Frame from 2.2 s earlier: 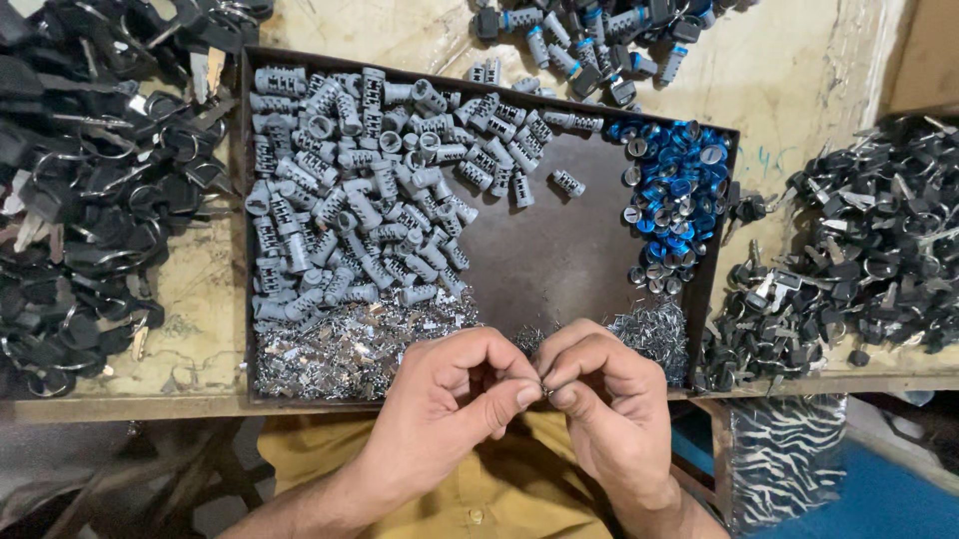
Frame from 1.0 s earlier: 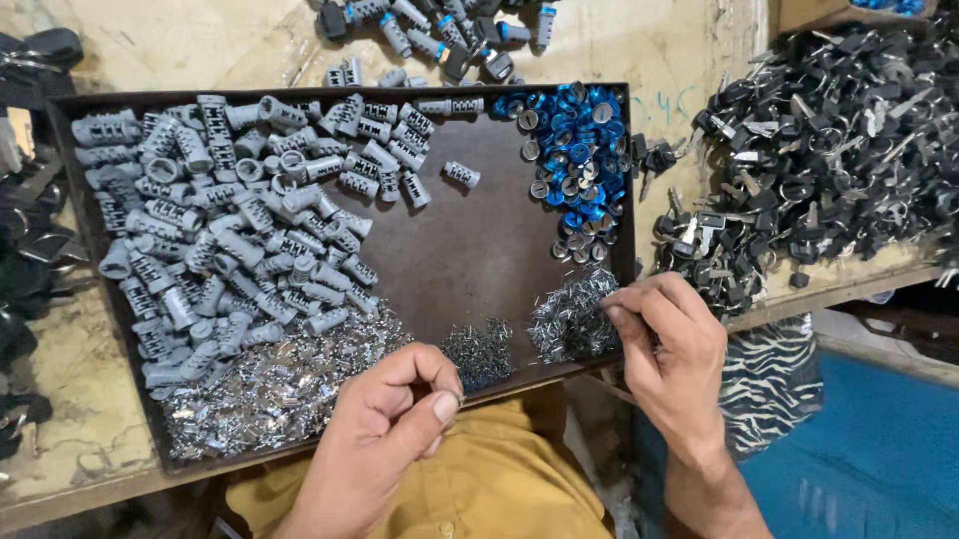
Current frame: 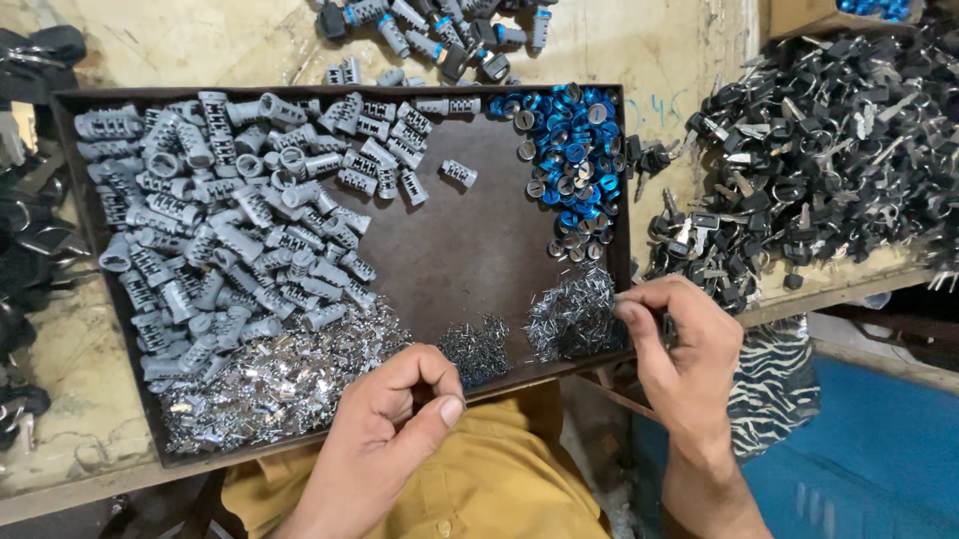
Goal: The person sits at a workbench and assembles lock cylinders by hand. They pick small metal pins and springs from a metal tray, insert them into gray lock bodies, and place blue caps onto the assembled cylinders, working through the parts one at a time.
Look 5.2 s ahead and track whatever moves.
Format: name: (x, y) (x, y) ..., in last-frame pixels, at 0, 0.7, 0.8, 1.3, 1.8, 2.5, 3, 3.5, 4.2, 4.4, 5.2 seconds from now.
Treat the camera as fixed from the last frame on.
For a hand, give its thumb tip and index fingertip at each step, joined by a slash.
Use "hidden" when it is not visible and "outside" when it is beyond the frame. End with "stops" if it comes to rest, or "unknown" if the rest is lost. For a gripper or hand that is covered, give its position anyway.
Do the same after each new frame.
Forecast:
gray lock cylinder body: hidden hidden hidden hidden hidden (461, 377) (454, 393) (431, 374) hidden hidden (442, 373)
blue lock cap: hidden hidden hidden hidden hidden hidden hidden hidden (476, 376) (463, 381) (455, 373)
left hand: (458, 407)/(450, 411) (451, 386)/(457, 391) (453, 385)/(459, 390) (467, 390)/(464, 395) (397, 372)/(391, 377) (429, 388)/(424, 392) (442, 387)/(415, 389) (420, 395)/(417, 383) (439, 399)/(426, 391) (443, 400)/(428, 392) (443, 388)/(449, 366)
right hand: (624, 301)/(626, 299) (475, 392)/(492, 379) (478, 390)/(491, 381) (482, 393)/(497, 376) (397, 269)/(383, 240) (465, 378)/(448, 351) (467, 382)/(452, 369) (449, 379)/(467, 340) (473, 396)/(473, 347) (476, 394)/(463, 367) (682, 228)/(696, 205)

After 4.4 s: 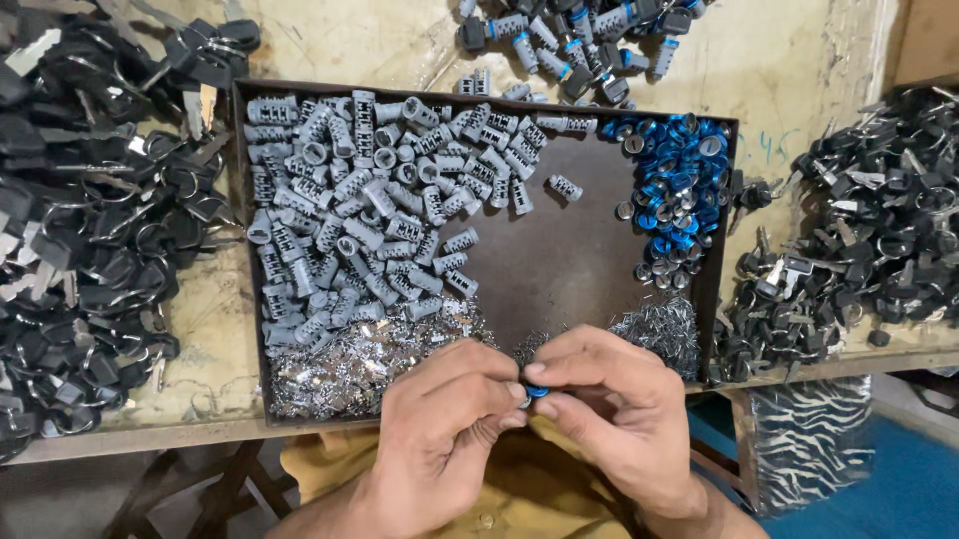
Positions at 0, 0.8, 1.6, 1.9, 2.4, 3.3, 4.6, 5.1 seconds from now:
gray lock cylinder body: hidden (516, 376) (512, 386) (507, 380) (498, 369) (502, 387) (545, 219) (545, 219)
blue lock cap: (535, 389) (530, 377) (534, 389) (528, 381) (518, 369) (517, 393) (562, 219) (562, 219)
black-headed keys on a ring: hidden hidden (610, 379) (587, 392) (551, 361) (572, 399) (594, 196) (594, 196)
left hand: (522, 406)/(513, 396) (510, 393)/(519, 372) (531, 384)/(534, 364) (517, 391)/(537, 367) (502, 367)/(502, 341) (506, 390)/(515, 386) (427, 392)/(422, 376) (457, 397)/(445, 380)
right hand: (546, 404)/(538, 376) (767, 267)/(787, 246) (595, 382)/(612, 362) (553, 383)/(569, 371) (544, 363)/(516, 315) (558, 412)/(552, 363) (520, 365)/(479, 343) (501, 361)/(495, 342)

